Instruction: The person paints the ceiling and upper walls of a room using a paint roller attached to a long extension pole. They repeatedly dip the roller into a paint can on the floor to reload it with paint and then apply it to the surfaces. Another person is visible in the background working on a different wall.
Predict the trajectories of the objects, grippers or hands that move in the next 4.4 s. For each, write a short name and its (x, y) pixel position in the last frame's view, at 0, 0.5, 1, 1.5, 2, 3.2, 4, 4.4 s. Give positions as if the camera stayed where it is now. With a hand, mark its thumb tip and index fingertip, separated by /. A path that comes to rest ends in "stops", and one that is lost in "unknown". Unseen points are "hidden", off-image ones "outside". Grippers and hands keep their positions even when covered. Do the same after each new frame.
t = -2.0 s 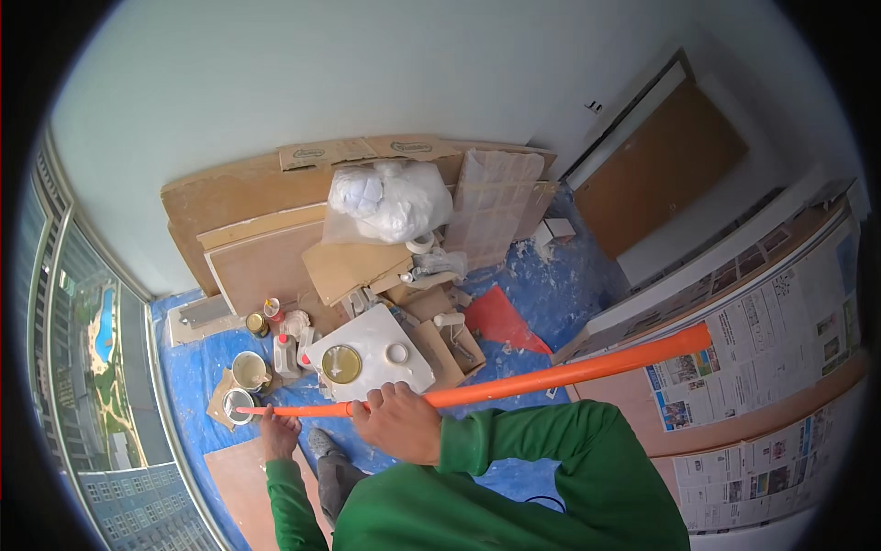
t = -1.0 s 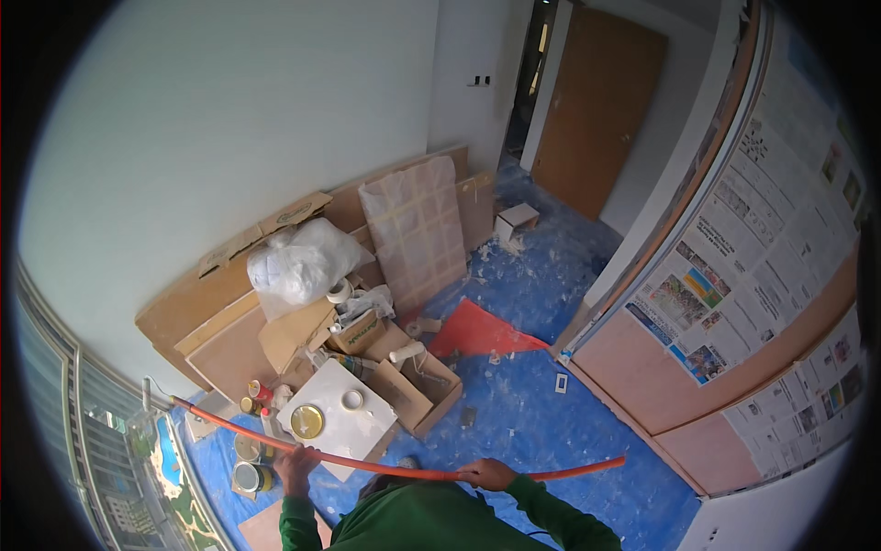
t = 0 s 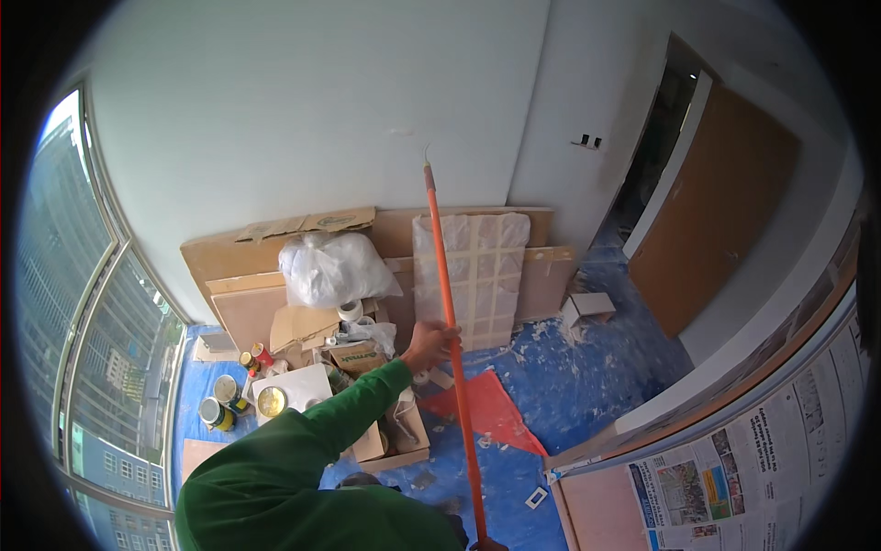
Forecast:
paint roller on orange extension pole: (453, 331) (447, 326) (422, 293) (410, 330) (405, 316) (405, 331) (411, 303) (399, 310)
left hand: (458, 329)/(456, 335) (451, 309)/(451, 316) (422, 271)/(423, 282) (412, 321)/(413, 331) (409, 301)/(408, 311) (407, 321)/(407, 331) (411, 294)/(412, 306) (400, 306)/(399, 316)
right hand: (485, 539)/(473, 547) (480, 508)/(481, 511) (453, 475)/(455, 476) (439, 492)/(435, 501) (436, 485)/(436, 487) (434, 495)/(433, 497) (447, 470)/(446, 480) (439, 492)/(446, 496)

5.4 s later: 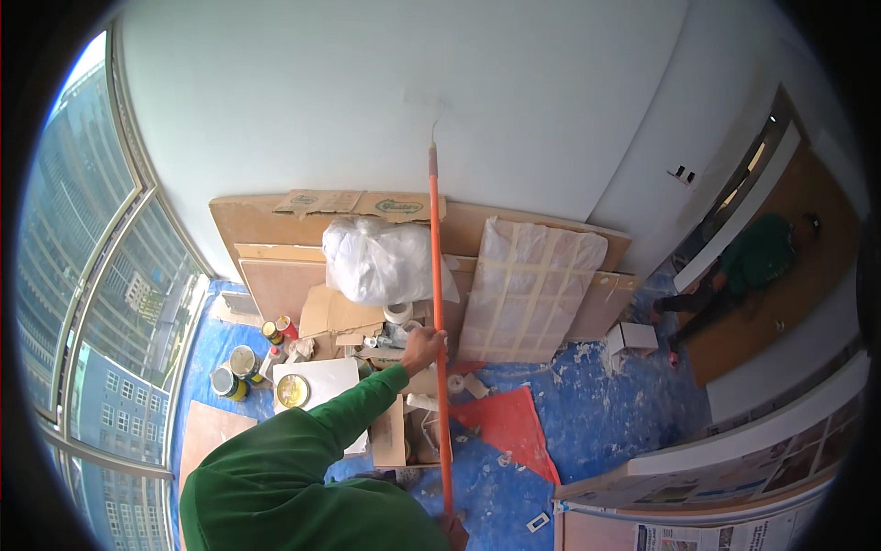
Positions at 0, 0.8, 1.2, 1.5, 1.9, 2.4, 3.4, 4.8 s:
paint roller on orange extension pole: (439, 328) (442, 285) (428, 328) (428, 271) (429, 274) (433, 303) (425, 306) (421, 269)
left hand: (445, 331)/(444, 342) (445, 293)/(445, 305) (434, 336)/(434, 349) (433, 280)/(431, 293) (433, 286)/(433, 300) (435, 306)/(436, 324) (426, 311)/(425, 329) (425, 274)/(419, 292)
right hand: (441, 512)/(442, 519) (442, 492)/(444, 499) (439, 510)/(441, 516) (436, 479)/(433, 486) (438, 482)/(438, 488) (436, 497)/(439, 503) (437, 498)/(439, 504) (448, 471)/(449, 478)

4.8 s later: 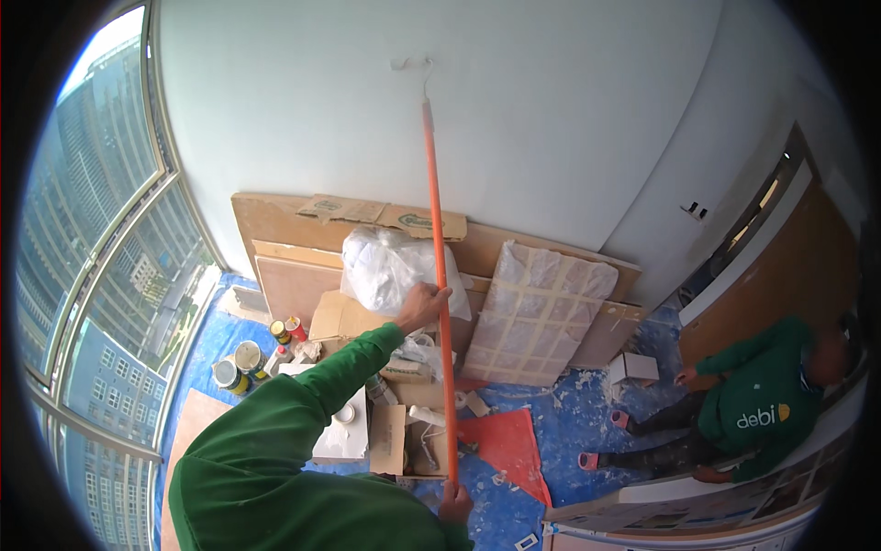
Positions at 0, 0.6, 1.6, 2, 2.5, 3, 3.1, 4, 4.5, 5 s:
paint roller on orange extension pole: (442, 285) (449, 272) (468, 321) (475, 255) (477, 353) (491, 357) (496, 354) (495, 382) (495, 390) (539, 313)
left hand: (446, 290)/(438, 308) (455, 272)/(448, 291) (470, 320)/(464, 335) (480, 262)/(472, 279) (480, 364)/(471, 378) (495, 360)/(487, 370) (500, 358)/(492, 367) (502, 385)/(496, 396) (503, 387)/(493, 398) (541, 316)/(533, 332)
right hand: (449, 482)/(449, 489) (449, 476)/(449, 483) (457, 505)/(454, 511) (466, 472)/(459, 477) (449, 442)/(442, 450) (463, 501)/(458, 507) (465, 508)/(461, 512) (473, 534)/(474, 543) (477, 538)/(474, 545) (506, 501)/(500, 506)

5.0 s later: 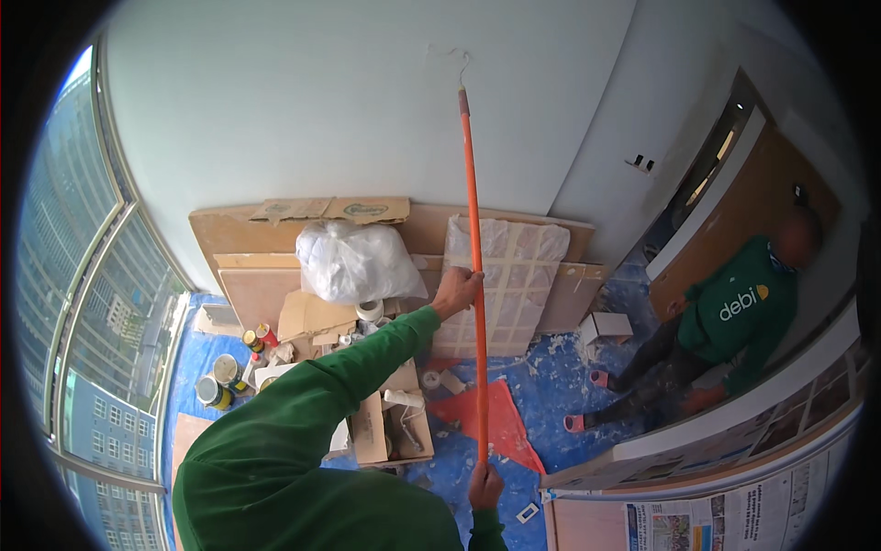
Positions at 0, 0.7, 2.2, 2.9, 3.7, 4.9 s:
paint roller on orange extension pole: (478, 273) (437, 355) (431, 355) (413, 344) (416, 327) (437, 337)
left hand: (480, 275)/(476, 292) (441, 356)/(439, 370) (431, 357)/(430, 373) (415, 347)/(413, 362) (419, 327)/(415, 344) (438, 338)/(433, 352)
right hand: (481, 466)/(477, 472) (455, 515)/(458, 525) (450, 529)/(451, 536) (433, 526)/(434, 533) (439, 521)/(439, 530) (454, 515)/(451, 523)

